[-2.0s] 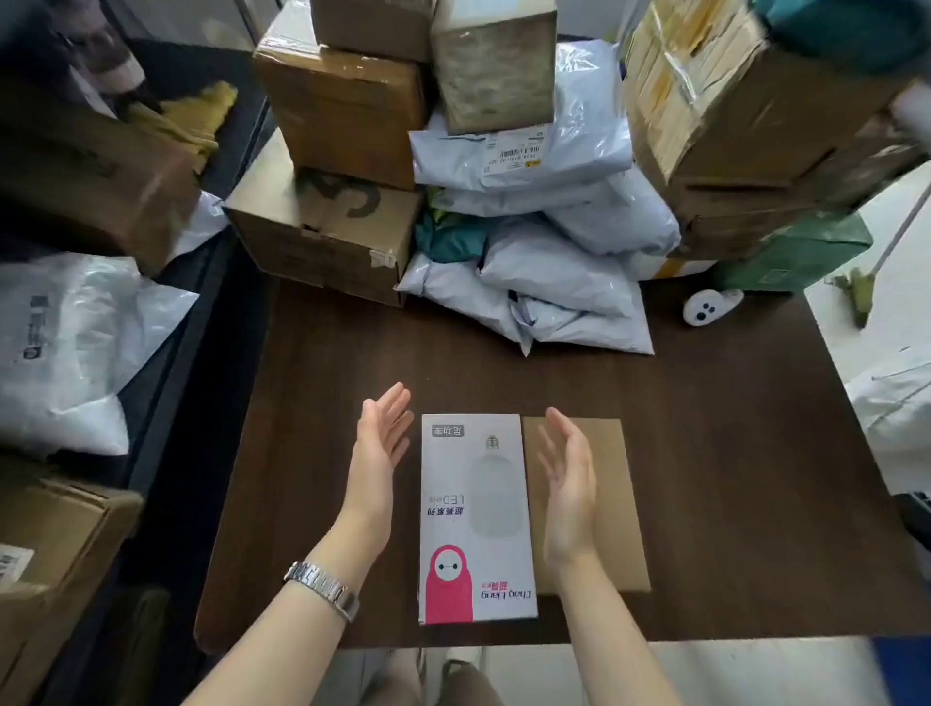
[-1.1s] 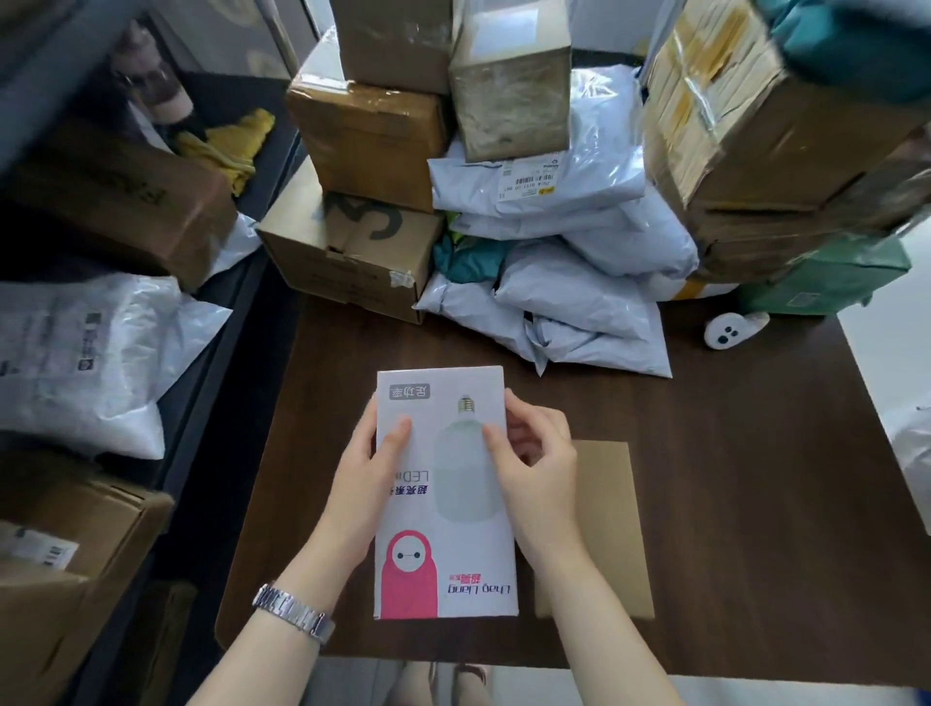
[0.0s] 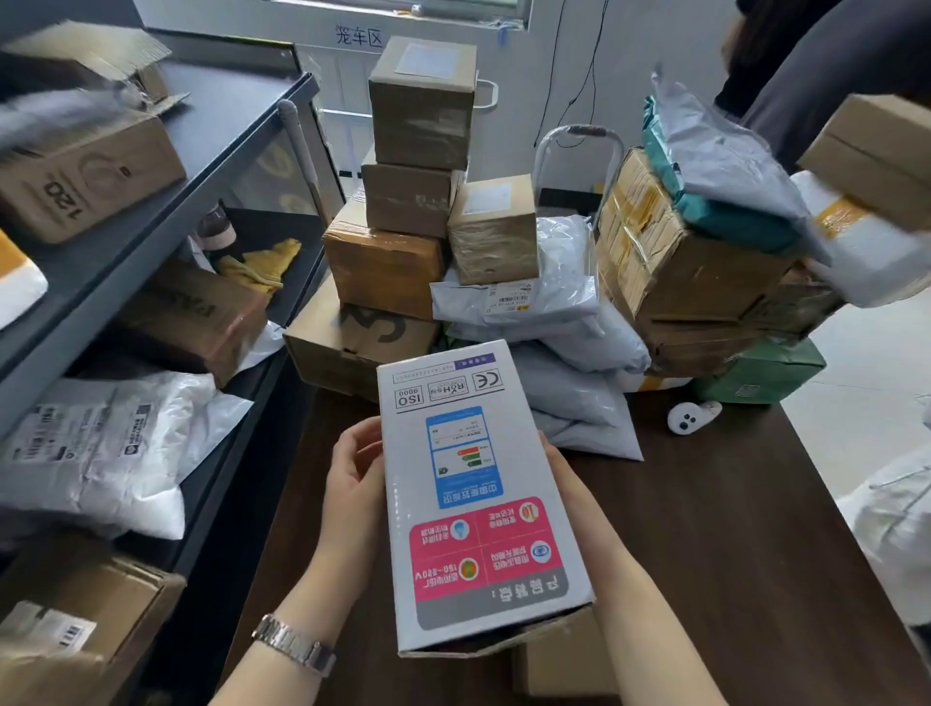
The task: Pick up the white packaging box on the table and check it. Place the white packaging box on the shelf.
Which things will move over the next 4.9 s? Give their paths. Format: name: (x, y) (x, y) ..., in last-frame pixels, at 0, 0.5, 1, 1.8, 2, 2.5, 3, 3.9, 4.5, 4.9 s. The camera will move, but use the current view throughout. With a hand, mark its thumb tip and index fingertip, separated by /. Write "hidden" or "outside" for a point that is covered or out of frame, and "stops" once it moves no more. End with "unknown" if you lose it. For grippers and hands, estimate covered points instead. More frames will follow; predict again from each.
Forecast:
white and pink light bulb box: (477, 498) (466, 497) (478, 504) (470, 484) (474, 474) (444, 481) (446, 485) (483, 456) (516, 594) hidden
left hand: (401, 440)/(395, 422) (390, 432)/(388, 447) (363, 428)/(402, 427) (370, 461)/(387, 444) (378, 462)/(368, 457) (312, 437)/(361, 437) (404, 519)/(422, 498) (422, 430)/(419, 388) (364, 550)/(333, 423) unknown
right hand: (530, 445)/(505, 452) (479, 446)/(512, 389) (493, 465)/(501, 396) (611, 435)/(582, 436) (617, 414)/(591, 419) (532, 449)/(517, 395) (473, 437)/(547, 385) (518, 459)/(525, 410) (558, 458)/(512, 375) unknown

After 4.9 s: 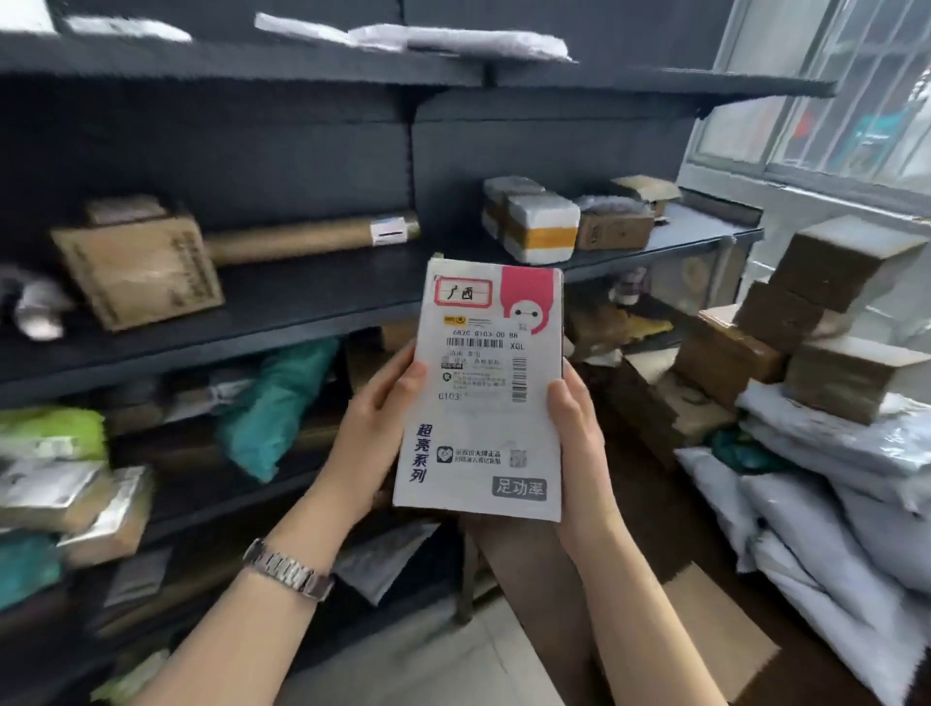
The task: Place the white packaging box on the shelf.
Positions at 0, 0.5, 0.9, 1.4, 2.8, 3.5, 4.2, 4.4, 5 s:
white and pink light bulb box: (486, 387) outside hidden hidden hidden outside outside outside hidden
right hand: (541, 376)/(521, 345) outside unknown

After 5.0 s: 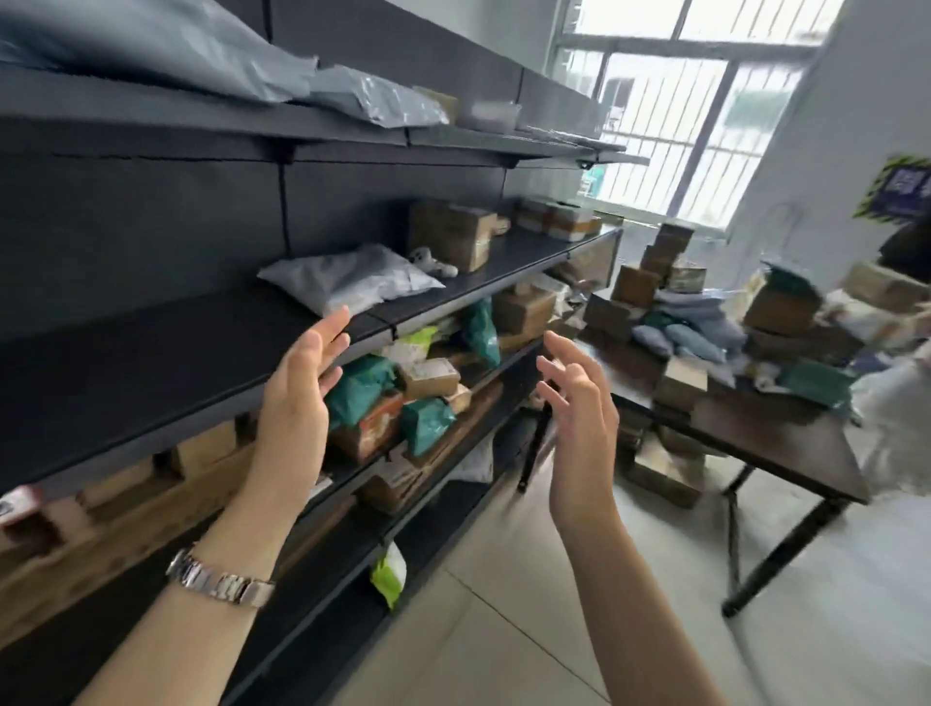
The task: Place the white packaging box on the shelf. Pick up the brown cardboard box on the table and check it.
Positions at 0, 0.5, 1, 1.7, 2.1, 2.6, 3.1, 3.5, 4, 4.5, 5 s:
brown cardboard box: (681, 384) (681, 384) (681, 384) (681, 384) (681, 384) (681, 384) (682, 386) (701, 347) (728, 307) (730, 297) (737, 293)
left hand: (309, 338)/(351, 308) (579, 297)/(607, 290) (673, 263)/(696, 262) (702, 277)/(715, 275) (701, 287)/(714, 285) (674, 339)/(682, 342) (675, 355)/(669, 365) (694, 316)/(690, 328) (716, 283)/(716, 293) (728, 276)/(717, 272) (721, 271)/(719, 274)
right hand: (560, 369)/(537, 334) (753, 371)/(740, 342) (811, 325)/(795, 309) (814, 309)/(800, 300) (773, 310)/(759, 305) (743, 354)/(728, 351) (701, 367)/(699, 372) (722, 329)/(714, 338) (757, 293)/(745, 300) (764, 289)/(743, 298) (753, 289)/(736, 300)

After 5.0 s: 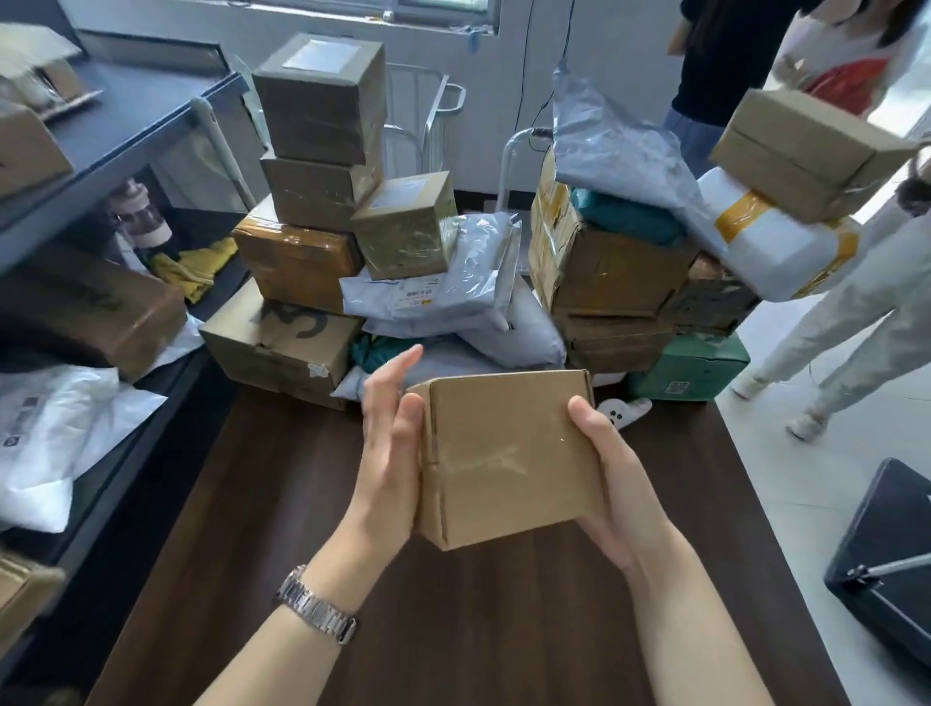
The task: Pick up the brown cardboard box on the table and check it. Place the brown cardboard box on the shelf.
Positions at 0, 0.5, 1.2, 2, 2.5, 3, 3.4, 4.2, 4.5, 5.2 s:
brown cardboard box: (506, 457) (490, 452) (485, 451) (472, 440) (488, 540) (468, 446) (491, 397) (413, 364) hidden hidden
left hand: (417, 386)/(426, 347) (422, 413)/(416, 361) (429, 394)/(384, 329) (397, 390)/(359, 414) (486, 440)/(484, 408) (432, 366)/(469, 385) (442, 325)/(445, 343) (306, 307)/(297, 262) unknown
right hand: (558, 404)/(514, 412) (609, 420)/(553, 415) (550, 486)/(545, 389) (558, 422)/(579, 412) (492, 401)/(483, 382) (564, 369)/(558, 335) (549, 380)/(570, 333) (522, 279)/(524, 235) (107, 638)/(57, 451) unknown

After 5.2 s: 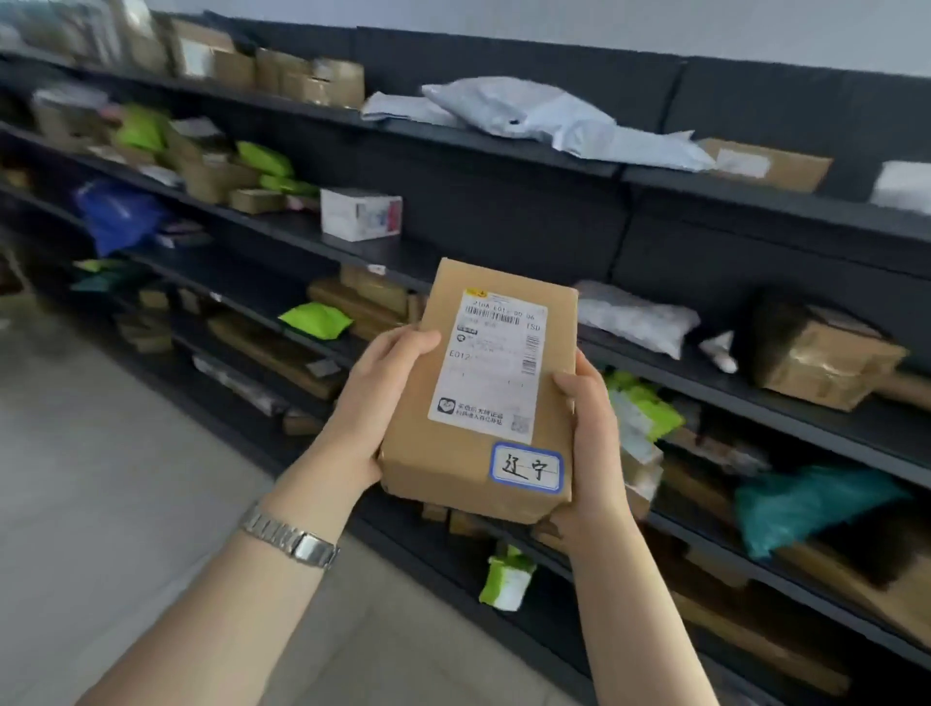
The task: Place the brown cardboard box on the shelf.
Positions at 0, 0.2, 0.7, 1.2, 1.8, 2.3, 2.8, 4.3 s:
brown cardboard box: (484, 390) (252, 349) (6, 281) outside outside (21, 177) (108, 199) (200, 254)
left hand: (437, 331)/(440, 331) (180, 290)/(203, 294) outside outside outside outside/(1, 164) (103, 189)/(106, 189) (196, 236)/(202, 248)
right hand: (555, 376)/(554, 340) (312, 324)/(323, 298) (56, 250)/(70, 236) outside outside (50, 178)/(53, 170) (122, 199)/(133, 198) (211, 250)/(222, 254)

